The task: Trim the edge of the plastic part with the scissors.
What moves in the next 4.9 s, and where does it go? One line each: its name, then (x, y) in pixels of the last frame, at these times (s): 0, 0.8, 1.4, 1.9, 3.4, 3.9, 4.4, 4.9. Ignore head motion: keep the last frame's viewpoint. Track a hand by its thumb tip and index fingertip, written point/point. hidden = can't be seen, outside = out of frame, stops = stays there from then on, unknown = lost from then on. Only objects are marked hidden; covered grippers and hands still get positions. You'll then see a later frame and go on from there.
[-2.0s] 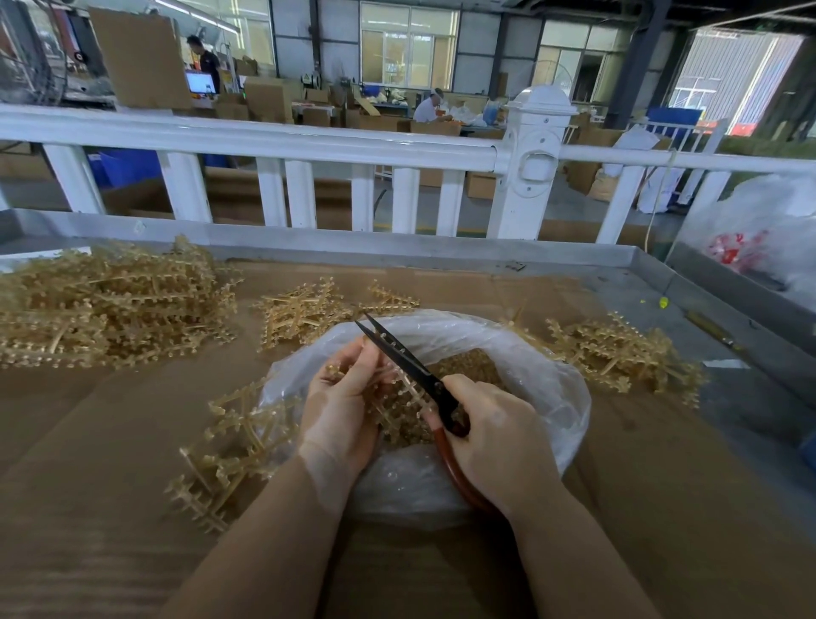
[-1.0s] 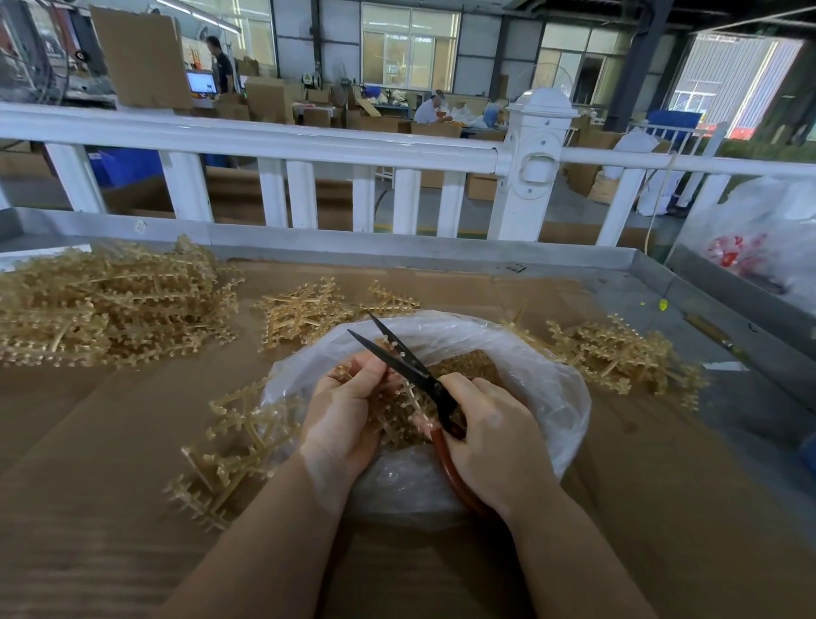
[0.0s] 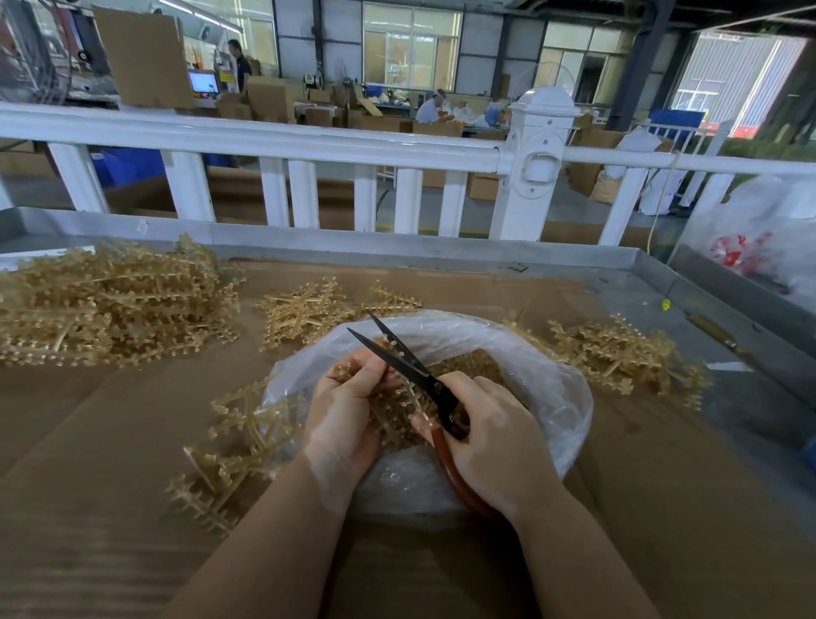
black scissors with red handles: (441, 396) (444, 398) (443, 396) (442, 396) (472, 371) (481, 363) (453, 374) (440, 393)
translucent amber plastic sprue: (389, 389) (393, 395) (392, 398) (391, 397) (409, 389) (424, 365) (388, 361) (377, 360)
left hand: (392, 357)/(396, 365) (392, 359)/(401, 362) (398, 362)/(407, 367) (396, 359)/(405, 362) (397, 351)/(403, 355) (442, 383)/(411, 334) (389, 355)/(383, 350) (383, 361)/(373, 345)
right hand: (413, 411)/(427, 390) (427, 405)/(431, 397) (425, 409)/(434, 393) (421, 406)/(435, 397) (447, 376)/(455, 380) (455, 374)/(458, 359) (422, 392)/(438, 375) (411, 412)/(426, 385)

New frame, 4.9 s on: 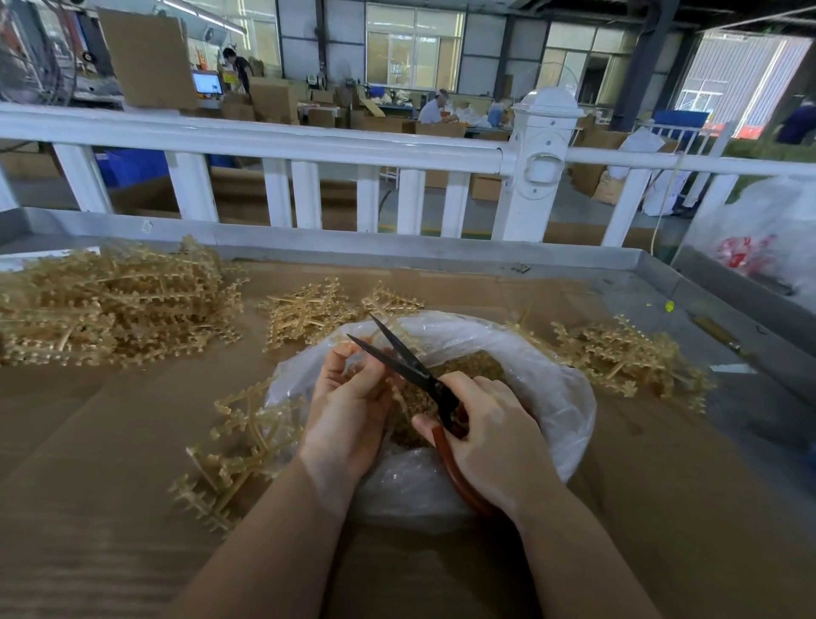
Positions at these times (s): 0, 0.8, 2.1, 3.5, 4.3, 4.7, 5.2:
right hand: (414, 414)/(428, 387) (418, 410)/(432, 383) (417, 418)/(433, 387) (423, 411)/(435, 382) (420, 415)/(430, 387) (416, 415)/(434, 399) (418, 417)/(439, 404)

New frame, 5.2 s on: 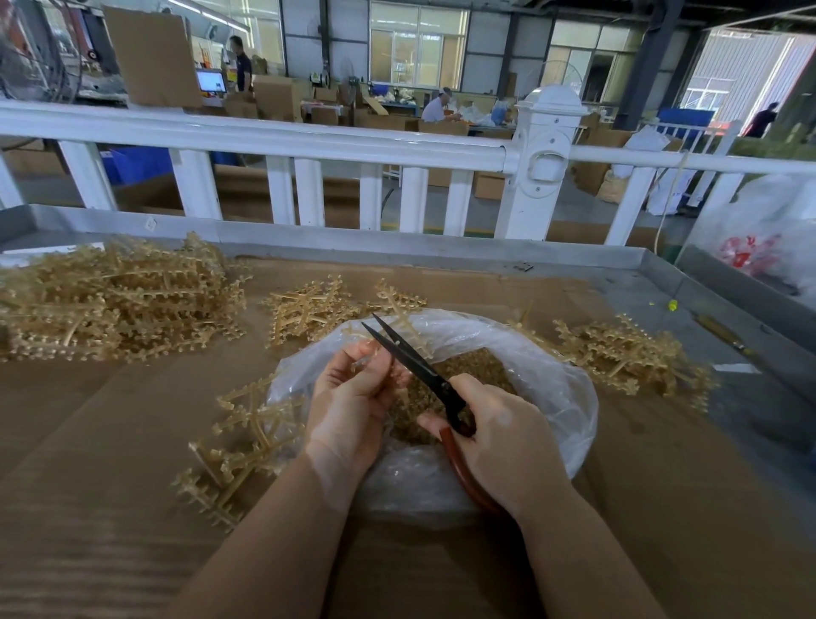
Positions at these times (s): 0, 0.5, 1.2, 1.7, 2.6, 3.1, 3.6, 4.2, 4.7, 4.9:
black scissors with red handles: (446, 393) (448, 389) (449, 391) (464, 376) (445, 392) (446, 391) stops
translucent amber plastic sprue: (389, 354) (398, 355) (399, 356) (392, 353) (397, 357) (397, 357) (399, 359) (402, 364) (405, 363) (402, 374)
left hand: (392, 356)/(383, 347) (405, 370)/(400, 362) (407, 371)/(399, 366) (397, 362)/(397, 349) (398, 371)/(398, 366) (406, 374)/(405, 366) (402, 372)/(401, 367) (409, 373)/(407, 372) (410, 373)/(413, 366) (409, 369)/(403, 354)
right hand: (420, 413)/(440, 400) (424, 409)/(437, 387) (421, 409)/(436, 391) (434, 393)/(447, 378) (422, 411)/(436, 386) (420, 412)/(437, 391) (422, 411)/(435, 385) (421, 409)/(436, 388) (423, 409)/(440, 393) (422, 404)/(438, 386)

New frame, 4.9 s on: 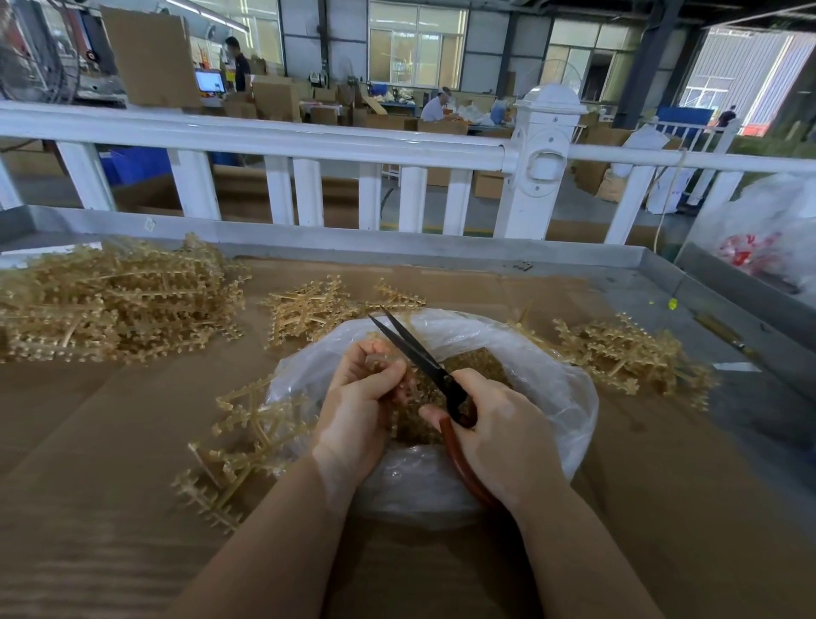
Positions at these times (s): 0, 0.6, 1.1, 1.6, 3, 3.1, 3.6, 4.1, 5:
translucent amber plastic sprue: (402, 374) (407, 369) (413, 376) stops
left hand: (409, 369)/(402, 354) (396, 356)/(402, 359) (409, 368)/(414, 367) (416, 369)/(419, 372) (410, 367)/(409, 363) (413, 368)/(414, 361) (414, 367)/(422, 367) stops

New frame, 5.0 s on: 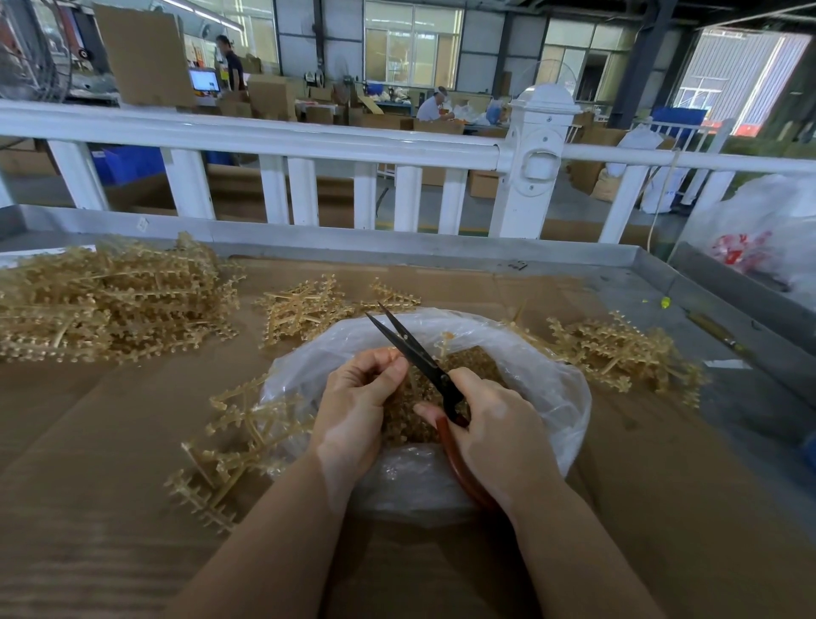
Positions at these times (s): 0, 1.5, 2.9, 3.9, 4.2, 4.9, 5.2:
black scissors with red handles: (447, 388) (447, 383) (456, 373) (440, 395) (440, 393) (446, 396) (446, 398)
translucent amber plastic sprue: (413, 376) (396, 367) (389, 347) stops
left hand: (407, 365)/(414, 366) (403, 372)/(380, 333) (402, 368)/(384, 336) (393, 370)/(373, 327) (394, 370)/(373, 328) (401, 378)/(376, 340) (399, 378)/(374, 339)
right hand: (415, 402)/(440, 395) (419, 401)/(439, 384) (426, 393)/(442, 373) (417, 416)/(433, 385) (418, 413)/(434, 387) (418, 417)/(435, 398) (416, 419)/(435, 396)

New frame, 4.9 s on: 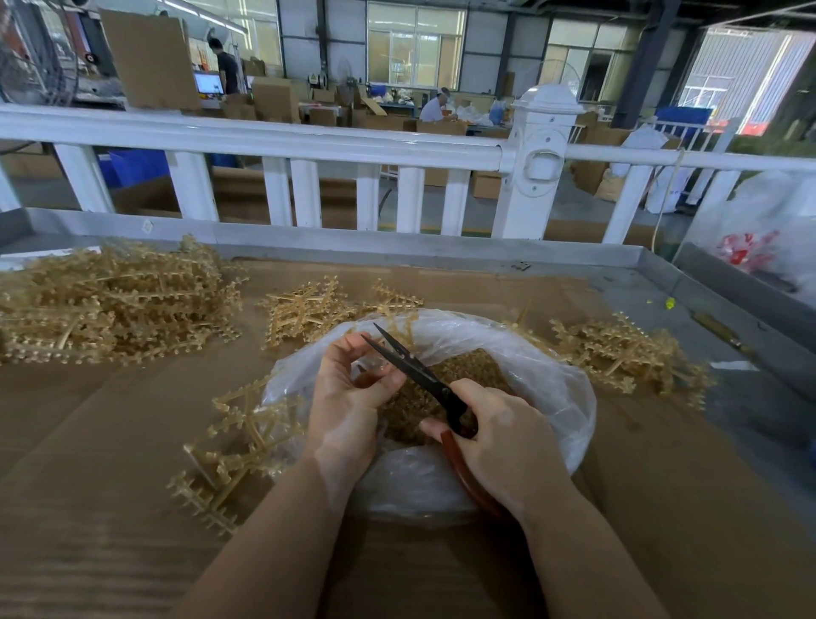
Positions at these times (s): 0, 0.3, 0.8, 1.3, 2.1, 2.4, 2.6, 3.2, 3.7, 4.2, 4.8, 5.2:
left hand: (403, 379)/(378, 342) (401, 380)/(375, 341) (386, 362)/(372, 336) (394, 368)/(384, 343) (395, 371)/(376, 358) (384, 361)/(376, 348) (386, 358)/(373, 341) (394, 372)/(371, 350) (393, 371)/(364, 352) (391, 364)/(364, 345) (395, 365)/(374, 350) (393, 366)/(392, 352)

